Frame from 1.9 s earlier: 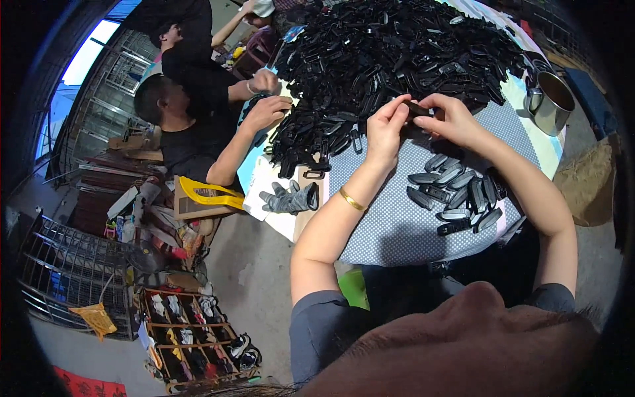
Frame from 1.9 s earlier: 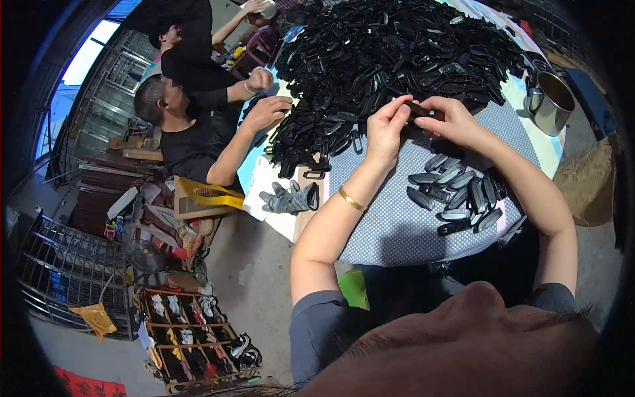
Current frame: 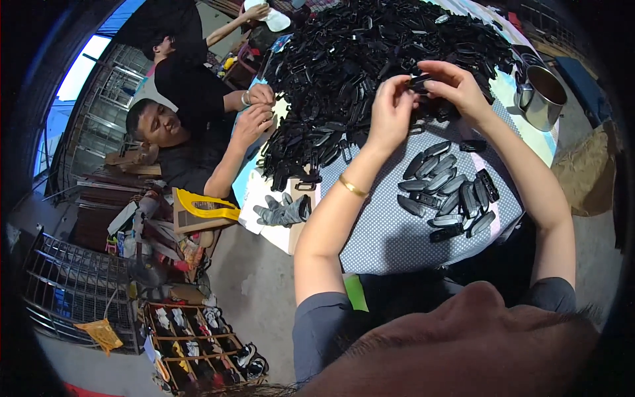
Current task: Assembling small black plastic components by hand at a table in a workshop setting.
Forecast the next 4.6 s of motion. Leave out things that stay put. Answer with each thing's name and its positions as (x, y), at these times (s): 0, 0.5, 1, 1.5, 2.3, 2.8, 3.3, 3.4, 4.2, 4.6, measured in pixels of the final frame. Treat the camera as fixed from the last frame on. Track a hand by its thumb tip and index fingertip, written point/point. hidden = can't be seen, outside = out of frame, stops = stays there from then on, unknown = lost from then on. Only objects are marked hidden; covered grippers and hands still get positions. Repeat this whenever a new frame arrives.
black plastic shell: (418, 84) (409, 92) (412, 93) (418, 98) (406, 113) (413, 90) (415, 91) (415, 91) (409, 96) (421, 134)
left hand: (415, 99)/(414, 88) (403, 94)/(408, 87) (409, 102)/(406, 88) (407, 94)/(413, 85) (399, 120)/(400, 108) (405, 101)/(402, 89) (407, 99)/(406, 86) (408, 99)/(405, 84) (405, 104)/(404, 95) (417, 149)/(414, 139)
right hand: (427, 84)/(420, 69) (423, 97)/(417, 80) (421, 105)/(415, 89) (414, 114)/(421, 111) (418, 140)/(420, 132) (427, 88)/(419, 69) (421, 102)/(416, 85) (421, 103)/(416, 86) (423, 128)/(418, 115) (430, 143)/(421, 131)

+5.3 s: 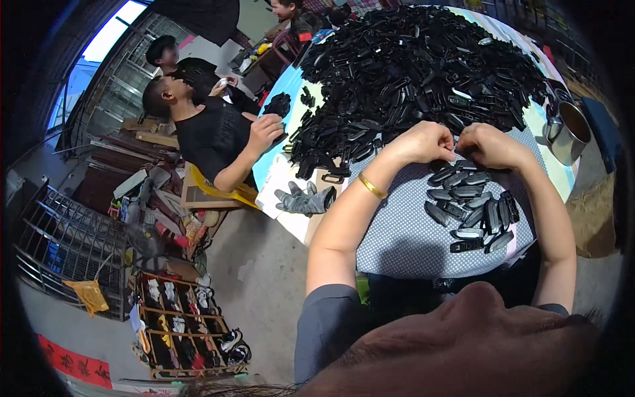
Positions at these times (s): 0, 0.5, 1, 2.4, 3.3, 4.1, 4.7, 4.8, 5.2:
black plastic shell: hidden hidden hidden (453, 106) (458, 112) (484, 183) (483, 190) stops
black plastic shell: hidden hidden hidden hidden hidden hidden (451, 144) (453, 141) (458, 124)
left hand: (450, 160)/(445, 149) (452, 165)/(448, 153) (458, 167)/(455, 156) (448, 107)/(449, 100) (448, 105)/(454, 97) (485, 178)/(490, 163) (446, 151)/(445, 139) (451, 148)/(448, 136) (463, 139)/(458, 126)
right hand: (473, 156)/(461, 149) (464, 128)/(458, 115) (468, 115)/(464, 106) (460, 116)/(457, 103) (453, 127)/(452, 123) (505, 91)/(501, 81) (468, 105)/(469, 97) (470, 103)/(472, 98) (472, 97)/(474, 87)

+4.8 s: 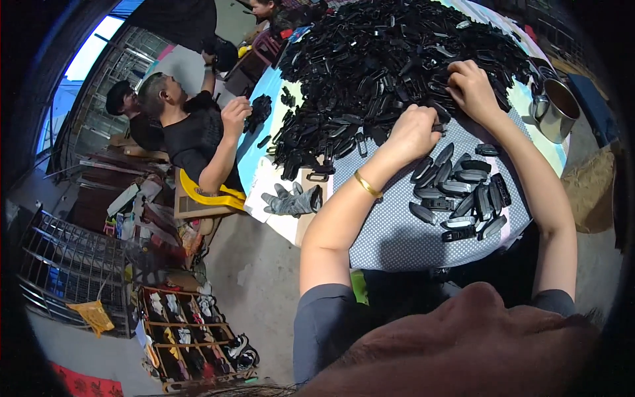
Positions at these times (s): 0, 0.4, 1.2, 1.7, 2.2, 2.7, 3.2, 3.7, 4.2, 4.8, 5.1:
black plastic shell: (438, 128) (441, 111) (435, 98) (434, 95) (437, 96) (418, 78) (451, 147) stops
black plastic shell: hidden hidden hidden hidden hidden hidden hidden (448, 120) (437, 97) stops
left hand: (437, 136)/(432, 124) (447, 125)/(442, 113) (433, 105)/(436, 98) (429, 100)/(427, 87) (428, 93)/(432, 84) (435, 102)/(430, 89) (446, 128)/(449, 111) (446, 127)/(445, 113) (435, 103)/(435, 91) (432, 99)/(432, 88) (424, 93)/(428, 89)
right hand: (452, 89)/(454, 83) (454, 82)/(455, 71) (441, 103)/(439, 93) (441, 105)/(438, 96) (435, 108)/(436, 103) (469, 65)/(462, 65) (452, 76)/(447, 60) (460, 80)/(459, 70) (445, 88)/(438, 74) (442, 93)/(438, 89) (444, 90)/(439, 86)

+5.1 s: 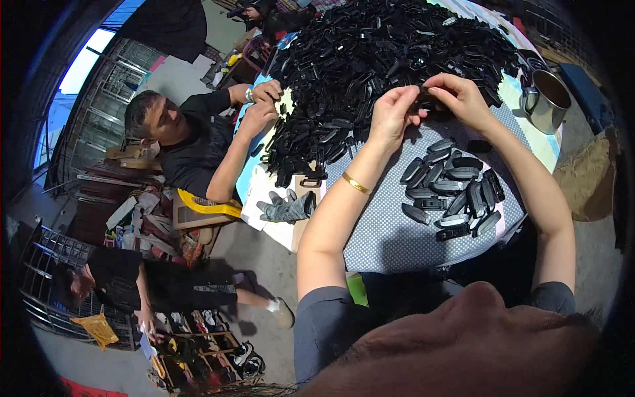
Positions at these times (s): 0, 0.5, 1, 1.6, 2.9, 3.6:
black plastic shell: (424, 94) (422, 93) (423, 96) (421, 98) (428, 150) (428, 150)
left hand: (412, 93)/(416, 89) (422, 104)/(422, 94) (420, 96)/(419, 87) (415, 92)/(419, 87) (422, 111)/(420, 99) (425, 97)/(430, 101)
right hand: (431, 89)/(426, 85) (432, 88)/(427, 85) (428, 100)/(427, 90) (434, 93)/(433, 95) (445, 74)/(441, 66) (429, 110)/(428, 92)

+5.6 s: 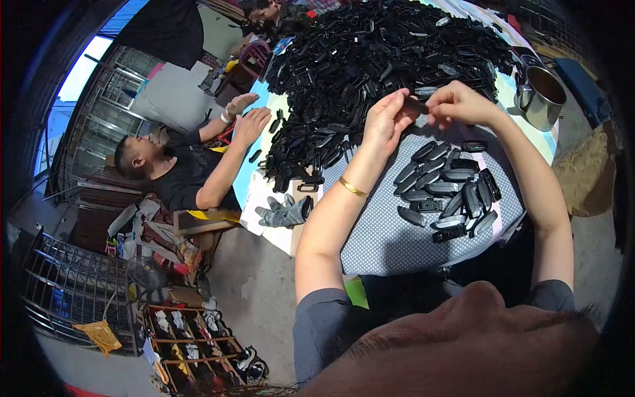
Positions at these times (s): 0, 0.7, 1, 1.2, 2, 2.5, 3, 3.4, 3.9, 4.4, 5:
black plastic shell: (416, 105) (462, 161) (462, 161) (462, 161) hidden hidden hidden hidden hidden hidden hidden
black plastic shell: hidden hidden hidden hidden (420, 98) (416, 94) (416, 96) (419, 100) (438, 137) (453, 182) (453, 182)
black plastic shell: hidden hidden hidden hidden hidden hidden hidden hidden hidden (396, 119) (411, 99)
left hand: (396, 94)/(405, 91) (417, 125)/(404, 115) (409, 121)/(407, 115) (417, 127)/(416, 122) (422, 108)/(415, 95) (414, 102)/(410, 86) (411, 95)/(407, 80) (409, 95)/(416, 86) (446, 151)/(447, 136) (398, 127)/(380, 119) (418, 108)/(411, 88)
right hand: (435, 112)/(427, 112) (442, 83)/(435, 73) (440, 82)/(435, 74) (438, 92)/(430, 84) (427, 94)/(420, 81) (426, 98)/(417, 81) (419, 105)/(416, 89) (417, 115)/(419, 108) (424, 140)/(423, 131) (430, 101)/(419, 90) (421, 96)/(413, 94)

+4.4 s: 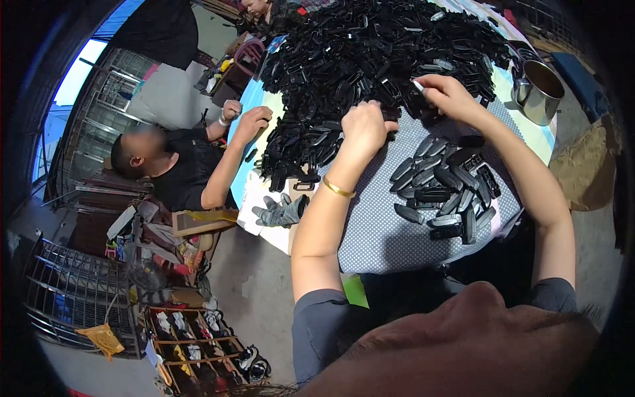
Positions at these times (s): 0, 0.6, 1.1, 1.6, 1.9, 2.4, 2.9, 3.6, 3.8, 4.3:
black plastic shell: (390, 115) (405, 95) (405, 91) (407, 90) (408, 90) (413, 95) (448, 152) stops
black plastic shell: hidden hidden hidden hidden hidden hidden hidden (422, 110) (411, 102) (409, 92)
left hand: (392, 124)/(374, 116) (412, 104)/(404, 84) (409, 99)/(402, 80) (410, 100)/(403, 84) (408, 94)/(404, 80) (401, 91)/(408, 81) (441, 142)/(439, 137) (422, 111)/(425, 103) (415, 107)/(416, 95) (406, 99)/(401, 84)
right hand: (424, 97)/(413, 86) (415, 92)/(407, 90) (417, 91)/(407, 87) (418, 89)/(408, 85) (416, 95)/(414, 83) (410, 110)/(410, 98) (437, 123)/(436, 112) (437, 70)/(434, 59) (436, 74)/(435, 66) (417, 102)/(412, 85)

